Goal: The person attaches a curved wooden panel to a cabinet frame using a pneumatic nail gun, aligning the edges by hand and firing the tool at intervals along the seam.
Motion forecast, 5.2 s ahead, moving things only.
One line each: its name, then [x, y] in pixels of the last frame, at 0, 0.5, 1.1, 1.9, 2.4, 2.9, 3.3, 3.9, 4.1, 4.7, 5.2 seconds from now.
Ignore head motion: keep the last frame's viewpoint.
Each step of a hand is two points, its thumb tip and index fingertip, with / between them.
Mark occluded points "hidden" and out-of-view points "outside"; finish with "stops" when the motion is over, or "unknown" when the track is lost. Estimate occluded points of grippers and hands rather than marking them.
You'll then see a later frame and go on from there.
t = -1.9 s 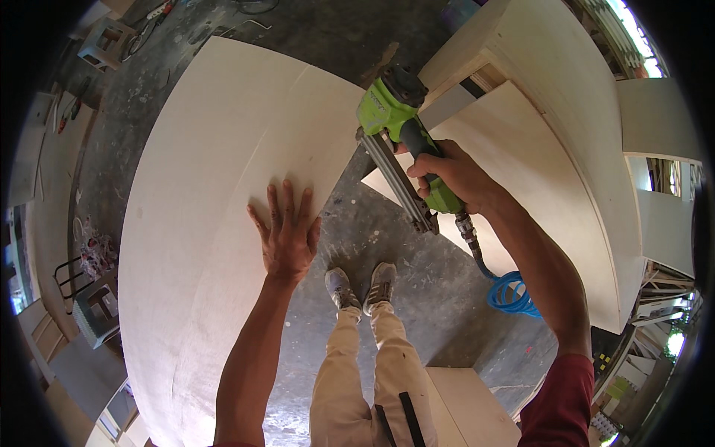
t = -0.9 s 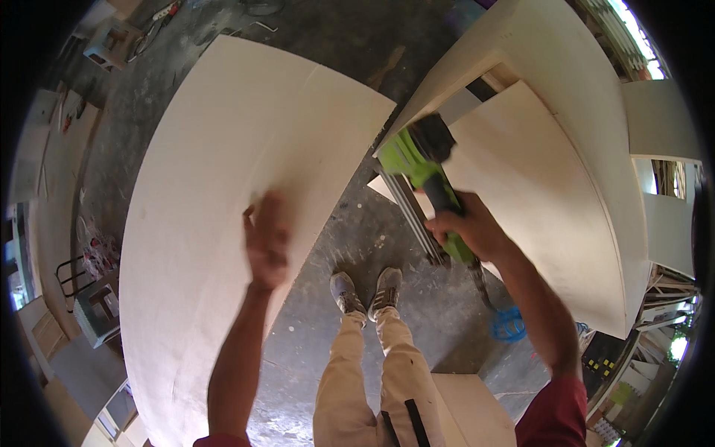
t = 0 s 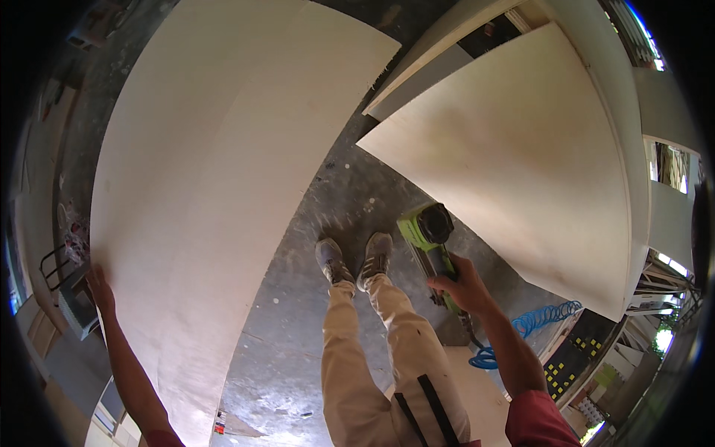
green pneumatic nail gun with blue coiled hose: [430, 246] [429, 251] [394, 263] [316, 243] [400, 214] [419, 117] [412, 108] [409, 111] [405, 116] [403, 125] [385, 153]
left hand: [100, 260]/[92, 256] [280, 248]/[248, 216] [277, 250]/[250, 225] [276, 248]/[255, 224] [280, 248]/[258, 224] stops
right hand: [436, 280]/[437, 268] [429, 285]/[430, 261] [404, 298]/[398, 264] [337, 268]/[326, 237] [412, 253]/[406, 222] [436, 162]/[411, 142] [429, 151]/[406, 135] [429, 157]/[405, 138] [426, 167]/[402, 146] [421, 178]/[401, 157] [407, 207]/[385, 185]

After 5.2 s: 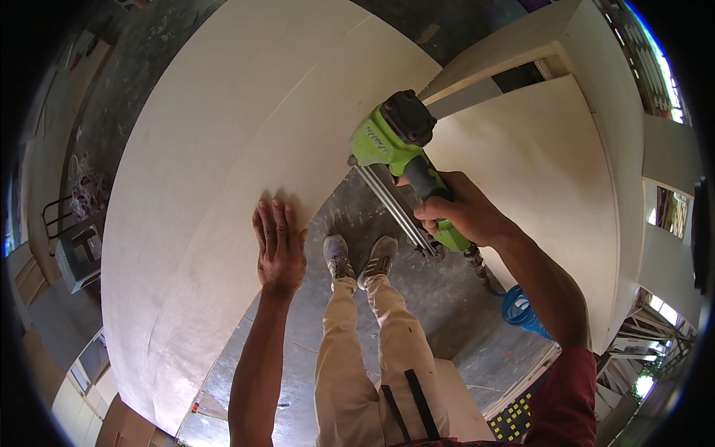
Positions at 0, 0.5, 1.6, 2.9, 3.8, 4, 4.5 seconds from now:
green pneumatic nail gun with blue coiled hose: [407, 163] [398, 176] [367, 212] [374, 309] [309, 320] [296, 340] [261, 356]
left hand: [304, 230]/[286, 204] [303, 230]/[287, 203] [307, 228]/[291, 202] [248, 305]/[211, 291] [167, 314]/[166, 310] [124, 301]/[109, 300] [110, 304]/[101, 298]
right hand: [419, 211]/[401, 190] [409, 224]/[396, 209] [385, 261]/[384, 251] [386, 336]/[385, 315] [317, 340]/[314, 319] [305, 360]/[302, 340] [268, 371]/[264, 350]

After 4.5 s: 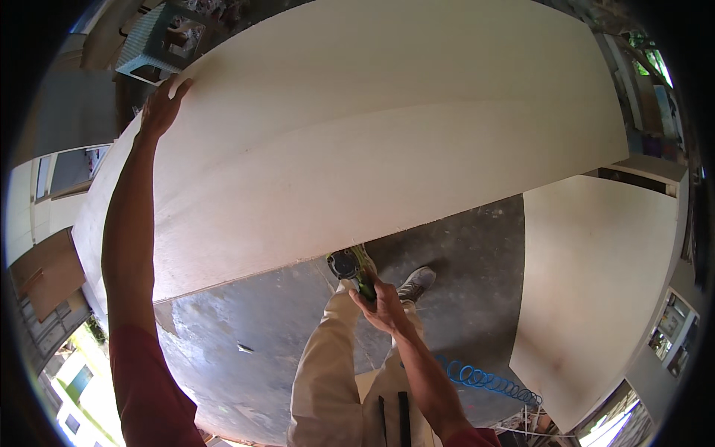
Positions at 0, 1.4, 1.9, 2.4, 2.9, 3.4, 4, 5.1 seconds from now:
green pneumatic nail gun with blue coiled hose: [353, 272] [411, 274] [423, 277] [426, 287] [438, 317] [346, 120] [363, 140] [338, 143]
left hand: [189, 83]/[174, 76] [159, 277]/[161, 276] [146, 288]/[162, 290] [148, 287]/[170, 301] [150, 286]/[166, 297] [233, 310]/[245, 316] [189, 96]/[171, 90] [198, 87]/[185, 87]
right hand: [351, 294]/[362, 267] [407, 295]/[410, 290] [418, 299]/[422, 294] [419, 309]/[424, 301] [425, 347]/[434, 331] [358, 163]/[372, 143] [354, 174]/[380, 153] [253, 272]/[230, 259]

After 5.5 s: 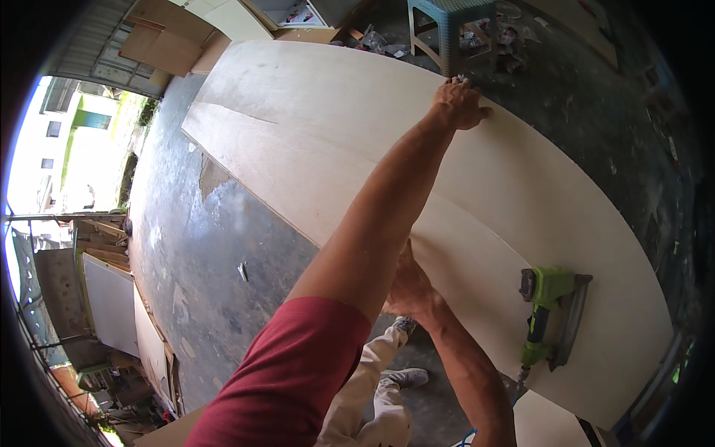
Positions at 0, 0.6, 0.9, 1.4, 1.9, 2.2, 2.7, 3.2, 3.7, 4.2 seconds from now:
green pneumatic nail gun with blue coiled hose: [550, 308] [550, 308] [550, 308] [537, 320] [515, 426] [536, 400] [543, 388] [538, 386] [532, 384] [530, 442]
left hand: [491, 113]/[475, 96] [487, 109]/[474, 86] [469, 103]/[462, 83] [434, 84]/[441, 73] [425, 58]/[427, 52] [443, 47]/[433, 47] [425, 38]/[435, 33] [424, 36]/[433, 32] [430, 47]/[437, 37] [427, 52]/[438, 40]
right hand: [377, 285]/[368, 270] [369, 295]/[368, 279] [455, 315]/[478, 295] [505, 338]/[530, 334] [503, 422]/[500, 425] [536, 389]/[530, 390] [548, 378]/[535, 373] [543, 374]/[529, 369] [533, 369]/[523, 372] [514, 441]/[516, 435]

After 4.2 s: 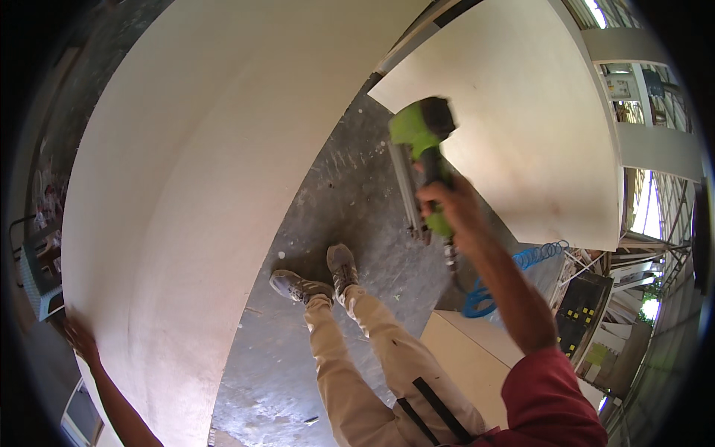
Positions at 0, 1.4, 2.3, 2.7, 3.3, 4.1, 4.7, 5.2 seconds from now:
green pneumatic nail gun with blue coiled hose: [425, 154] [414, 77] [409, 87] [411, 92] [394, 125] [381, 145] [362, 180] [357, 191]
right hand: [416, 188]/[416, 172] [427, 121]/[414, 96] [424, 136]/[412, 110] [421, 143]/[412, 117] [409, 177]/[401, 152] [402, 197]/[399, 178] [388, 234]/[375, 198] [385, 246]/[375, 211]

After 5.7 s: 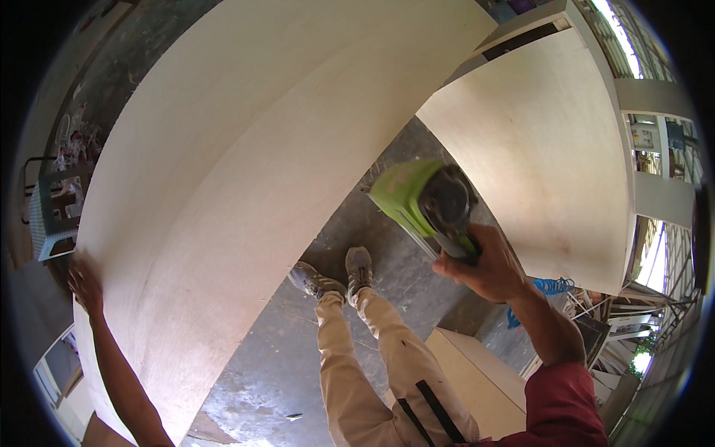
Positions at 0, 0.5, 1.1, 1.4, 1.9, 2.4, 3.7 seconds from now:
green pneumatic nail gun with blue coiled hose: [433, 215] [423, 293] [356, 298] [290, 288] [279, 291] stops
left hand: [82, 266]/[72, 259] [125, 291]/[103, 274] [237, 324]/[191, 309] [239, 317]/[195, 304] [233, 310]/[195, 301] unknown
right hand: [438, 267]/[434, 238] [426, 325]/[431, 313] [366, 320]/[372, 308] [299, 310]/[312, 299] [284, 314]/[300, 310] [281, 312]/[296, 310] [279, 307]/[295, 304]

